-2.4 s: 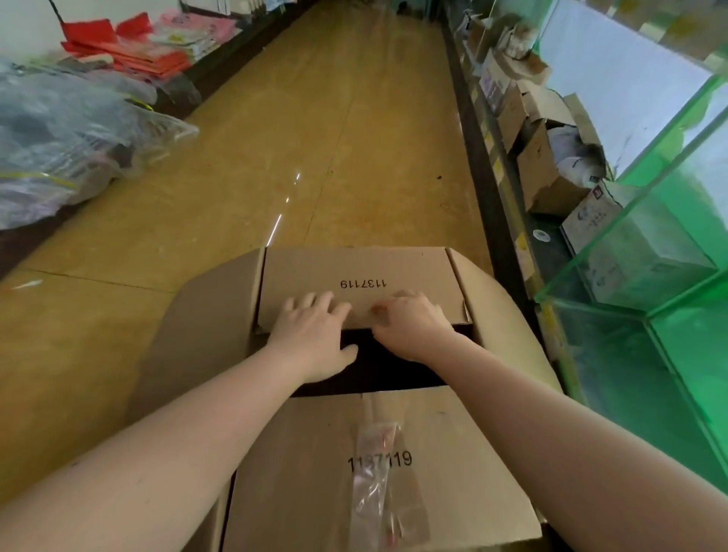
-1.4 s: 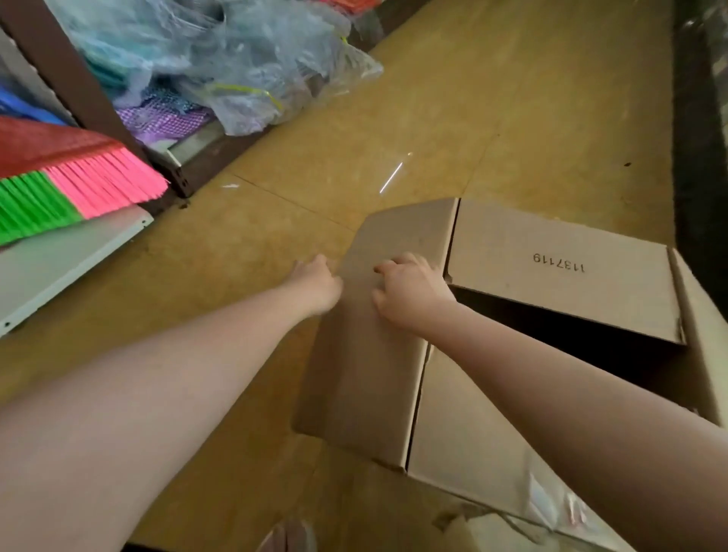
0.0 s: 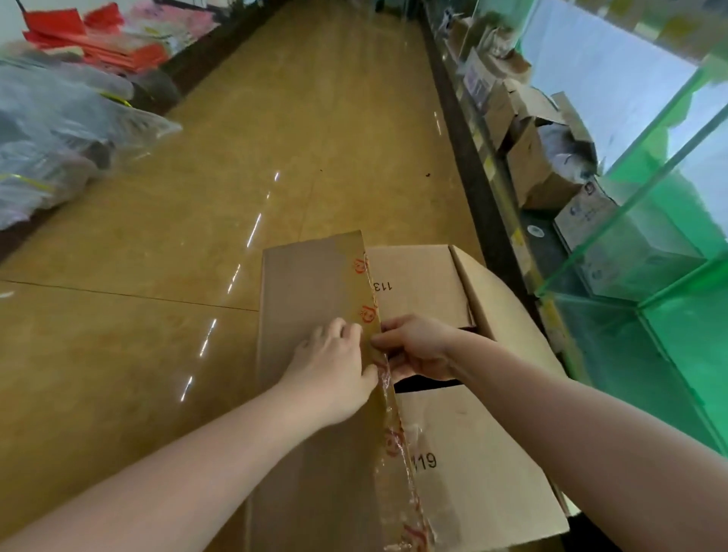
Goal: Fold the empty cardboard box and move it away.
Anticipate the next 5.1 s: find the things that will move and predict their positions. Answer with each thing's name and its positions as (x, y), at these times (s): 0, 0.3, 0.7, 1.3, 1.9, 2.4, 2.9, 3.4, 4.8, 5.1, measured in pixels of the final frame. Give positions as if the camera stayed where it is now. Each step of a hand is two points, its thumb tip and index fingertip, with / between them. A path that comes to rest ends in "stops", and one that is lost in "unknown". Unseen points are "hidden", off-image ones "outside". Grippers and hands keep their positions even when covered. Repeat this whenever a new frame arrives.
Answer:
brown cardboard box with yellow tape: (392, 393) (355, 372) (356, 355) (359, 355) (381, 357) (348, 362) (322, 353) (324, 355) (327, 356) (322, 347)
left hand: (380, 355)/(361, 324) (333, 332)/(318, 304) (378, 312)/(369, 280) (506, 338)/(498, 307) (526, 310)/(527, 285) (359, 269)/(364, 269) (284, 295)/(278, 276) (308, 307)/(293, 284) (309, 310)/(244, 279) (306, 299)/(235, 269)
right hand: (371, 345)/(358, 351) (323, 325)/(314, 331) (415, 285)/(405, 277) (498, 330)/(499, 328) (530, 297)/(528, 303) (385, 252)/(385, 271) (386, 297)/(384, 293) (341, 302)/(369, 281) (343, 310)/(401, 281) (340, 299)/(398, 270)

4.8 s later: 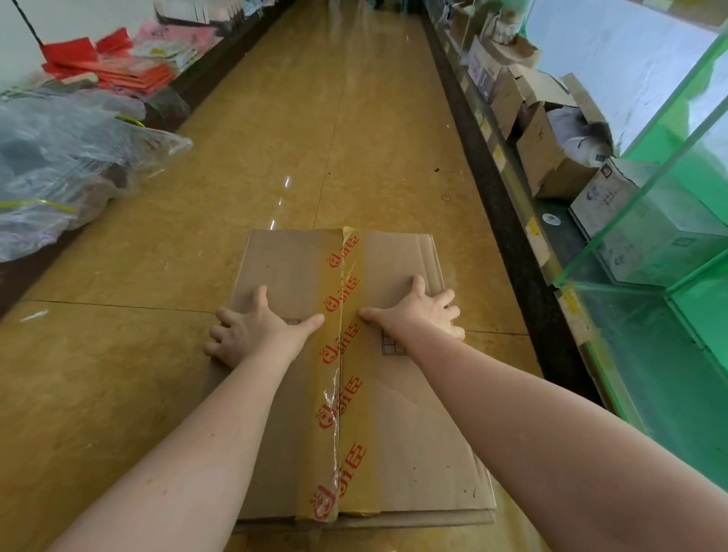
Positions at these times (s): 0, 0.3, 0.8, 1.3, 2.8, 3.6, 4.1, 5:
brown cardboard box with yellow tape: (344, 359) (339, 350) (280, 220) hidden hidden hidden hidden hidden
left hand: (323, 314)/(259, 286) (320, 303)/(249, 278) (249, 152)/(147, 125) unknown
right hand: (357, 312)/(414, 279) (354, 301)/(410, 268) (297, 151)/(366, 114) unknown

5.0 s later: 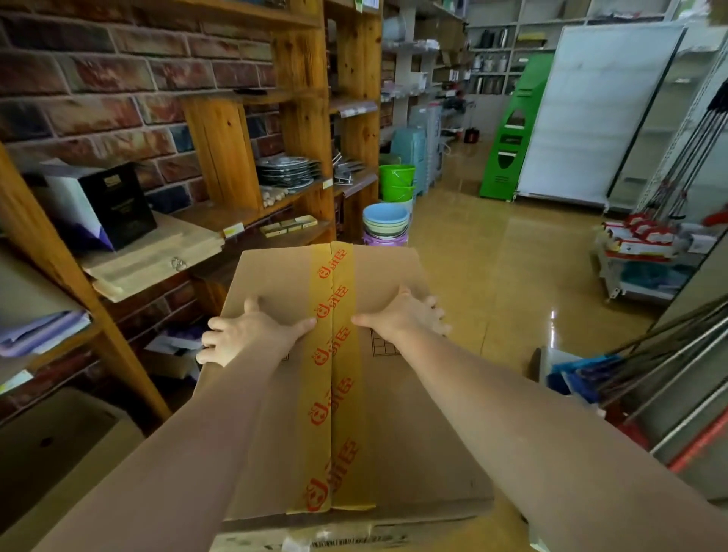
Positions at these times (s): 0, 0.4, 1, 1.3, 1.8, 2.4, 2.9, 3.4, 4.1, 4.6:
brown cardboard box with yellow tape: (333, 370) (290, 304) (317, 229) (328, 214) (349, 200) (362, 209) (364, 234) (366, 262) (361, 272) (362, 271)
left hand: (317, 317)/(253, 302) (281, 263)/(235, 245) (311, 202)/(279, 192) (326, 192)/(301, 181) (348, 183)/(332, 174) (360, 198)/(347, 191) (362, 225)/(352, 219) (362, 255)/(354, 247) (358, 266)/(351, 257) (358, 264)/(352, 257)
right hand: (350, 317)/(404, 291) (308, 266)/(359, 252) (330, 205)/(363, 199) (341, 194)/(370, 190) (361, 186)/(384, 186) (371, 199)/(391, 198) (374, 227)/(391, 227) (376, 257)/(389, 255) (373, 267)/(384, 264) (372, 265)/(384, 263)

